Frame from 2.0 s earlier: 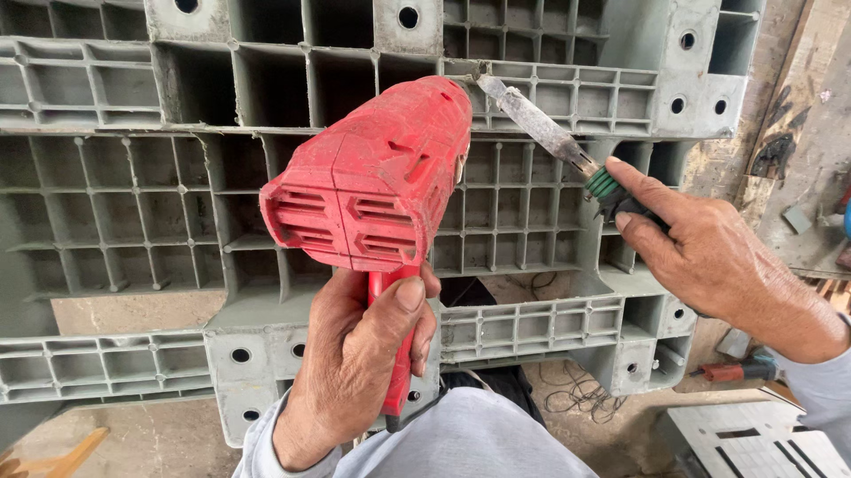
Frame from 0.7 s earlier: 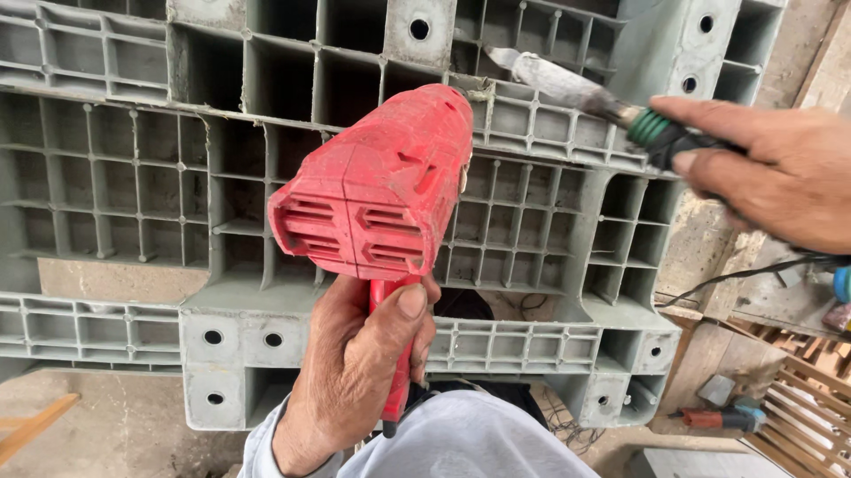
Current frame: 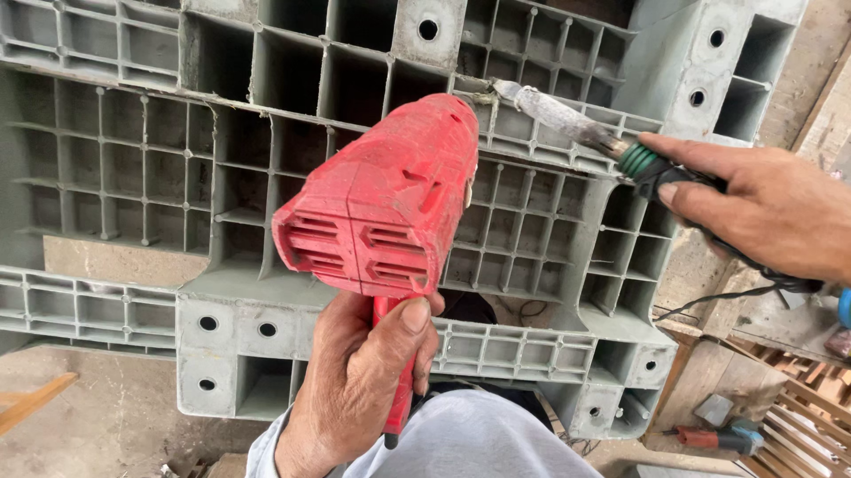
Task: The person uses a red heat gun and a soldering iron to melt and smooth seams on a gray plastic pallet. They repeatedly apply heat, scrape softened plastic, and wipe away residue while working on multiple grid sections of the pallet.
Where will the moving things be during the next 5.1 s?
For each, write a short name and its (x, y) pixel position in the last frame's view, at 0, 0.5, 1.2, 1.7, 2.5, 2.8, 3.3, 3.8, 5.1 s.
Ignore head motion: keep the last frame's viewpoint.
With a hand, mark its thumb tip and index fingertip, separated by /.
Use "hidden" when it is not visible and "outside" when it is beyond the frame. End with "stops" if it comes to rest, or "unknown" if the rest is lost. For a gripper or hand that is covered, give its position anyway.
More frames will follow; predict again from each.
red heat gun: (386, 199) (399, 179) (419, 173) (422, 169) (420, 170) (419, 176) (408, 185) (389, 209) (388, 205)
green-collared soldering iron: (618, 149) (629, 93) (629, 72) (629, 84) (617, 96) (630, 122) (602, 170) (603, 188) (578, 181)
left hand: (416, 303)/(431, 304) (430, 284)/(445, 289) (451, 264)/(455, 279) (457, 268)/(461, 276) (458, 268)/(460, 276) (459, 267)/(462, 280) (461, 275)/(469, 281) (438, 293)/(445, 303) (432, 295)/(434, 304)
right hand: (666, 198)/(652, 147) (701, 137)/(671, 69) (696, 74)/(662, 48) (721, 109)/(676, 73) (729, 117)/(667, 92) (680, 166)/(666, 109) (638, 212)/(631, 166) (638, 241)/(626, 179) (619, 227)/(611, 171)

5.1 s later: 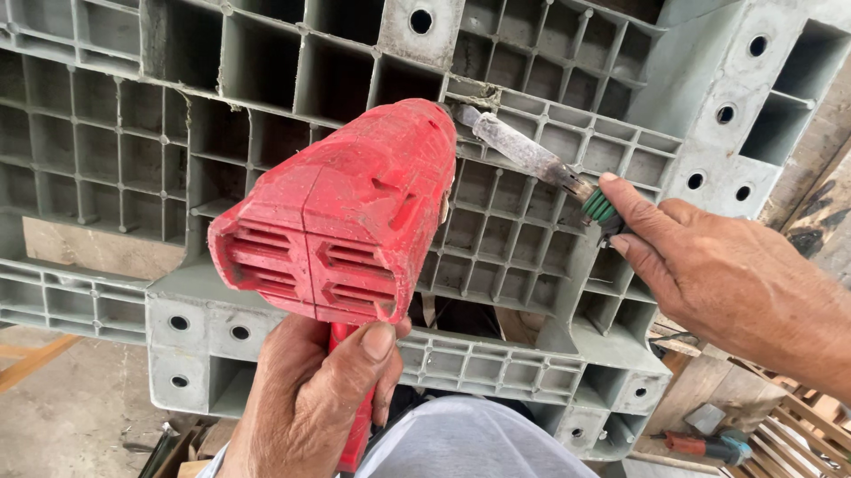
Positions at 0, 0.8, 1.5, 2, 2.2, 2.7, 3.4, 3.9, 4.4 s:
red heat gun: (346, 212) (327, 208) (306, 211) (327, 218) (337, 214) (332, 205) (328, 198) (323, 199) (320, 200)
green-collared soldering iron: (581, 190) (571, 198) (573, 182) (603, 153) (595, 163) (582, 181) (582, 196) (576, 201) (578, 191)
left hand: (380, 325)/(395, 324) (359, 324)/(376, 322) (325, 334)/(350, 321) (355, 345)/(375, 333) (365, 332)/(377, 324) (362, 320)/(372, 317) (344, 317)/(359, 315) (334, 311)/(356, 312) (331, 319)/(359, 312)
right hand: (620, 248)/(620, 182) (600, 270)/(611, 190) (621, 233)/(611, 178) (652, 190)/(623, 137) (650, 216)/(628, 150) (630, 248)/(619, 174) (624, 262)/(620, 197) (610, 256)/(612, 193) (615, 243)/(618, 182)

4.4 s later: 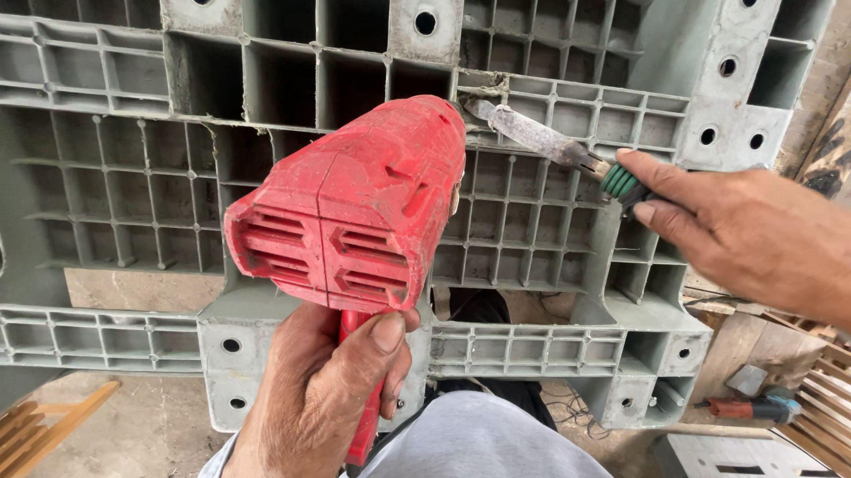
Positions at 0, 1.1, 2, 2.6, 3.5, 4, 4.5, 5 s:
red heat gun: (356, 206) (353, 207) (348, 204) (340, 212) (357, 208) (355, 195) (359, 241) (815, 365)
green-collared soldering iron: (596, 166) (592, 146) (607, 148) (621, 154) (599, 160) (590, 169) (636, 212) (734, 351)
left hand: (388, 316)/(405, 311) (391, 321)/(412, 320) (385, 333)/(372, 283) (369, 326)/(395, 318) (364, 337)/(377, 295) (378, 316)/(375, 276) (313, 361)/(381, 303) (691, 460)/(664, 391)
right hand: (641, 211)/(633, 151) (654, 189)/(630, 138) (658, 191)/(633, 134) (667, 190)/(640, 136) (647, 204)/(631, 156) (625, 235)/(618, 162) (656, 272)/(667, 213) (734, 405)/(741, 365)

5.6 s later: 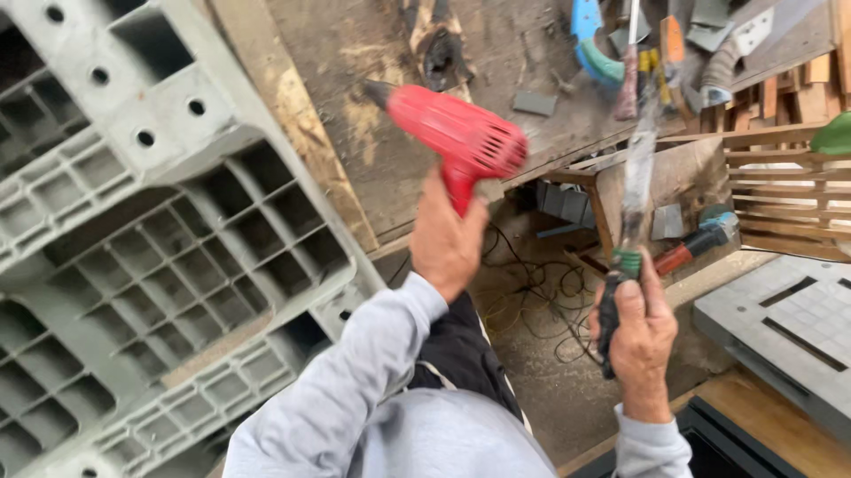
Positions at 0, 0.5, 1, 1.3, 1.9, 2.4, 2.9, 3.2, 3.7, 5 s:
red heat gun: (452, 133) (494, 46) (502, 38) (506, 34) (476, 5) stops
green-collared soldering iron: (632, 236) (621, 245) (654, 237) (629, 240) (626, 236) (621, 232) (625, 224) (583, 172) (264, 255) (17, 268)
small gray plastic scrap: hidden (613, 21) (613, 21) (613, 21) (613, 21) (613, 21) (526, 95) (475, 137) outside outside
left hand: (479, 201)/(438, 161) (517, 96)/(481, 81) (518, 34)/(512, 35) (509, 46)/(486, 27) (514, 196)/(519, 188) (546, 81)/(541, 60) (541, 79)/(538, 72) (459, 146)/(459, 142) outside outside
right hand: (627, 288)/(638, 250) (619, 289)/(625, 259) (647, 277)/(658, 248) (626, 280)/(635, 250) (624, 278)/(630, 248) (623, 274)/(627, 246) (623, 265)/(626, 237) (584, 227)/(590, 187) (305, 315)/(293, 245) (38, 307)/(13, 249)

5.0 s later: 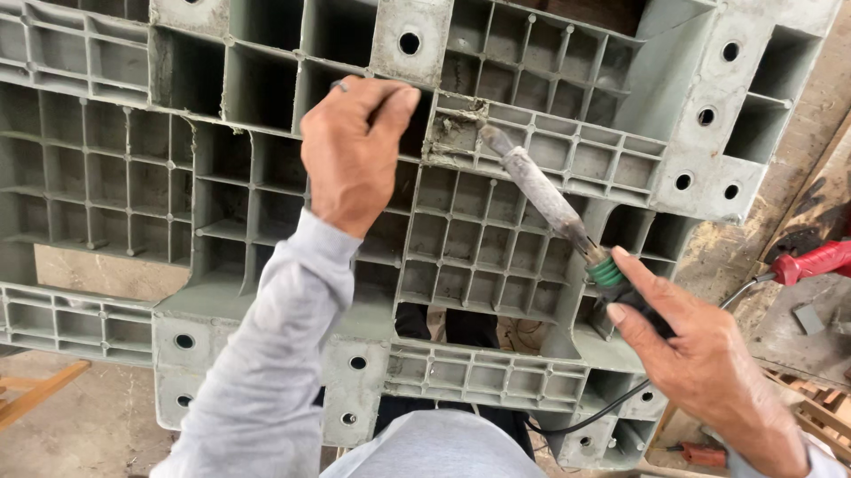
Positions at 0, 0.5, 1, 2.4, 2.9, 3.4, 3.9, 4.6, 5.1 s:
green-collared soldering iron: (588, 250) (573, 203) (568, 195) (590, 190) (629, 208) (820, 310) outside outside outside
left hand: (413, 98)/(408, 97) (302, 84)/(308, 74) (347, 180)/(355, 168) (456, 171)/(446, 163) (475, 193)/(480, 196) (730, 288)/(696, 286) outside unknown
right hand: (611, 315)/(621, 248) (620, 265)/(607, 198) (611, 254)/(603, 190) (636, 238)/(618, 183) (666, 267)/(662, 204) (832, 378)/(850, 322) outside outside outside

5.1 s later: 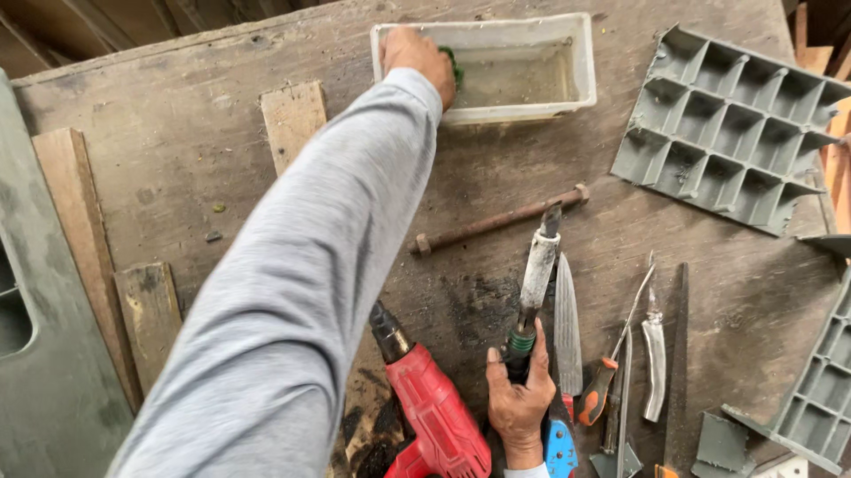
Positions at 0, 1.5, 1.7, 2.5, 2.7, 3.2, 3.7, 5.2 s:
green-collared soldering iron: (525, 321) hidden hidden outside outside outside outside outside
wet green rag: (449, 66) outside outside hidden hidden hidden hidden hidden
left hand: (439, 85)/(410, 80) outside outside outside outside outside outside outside

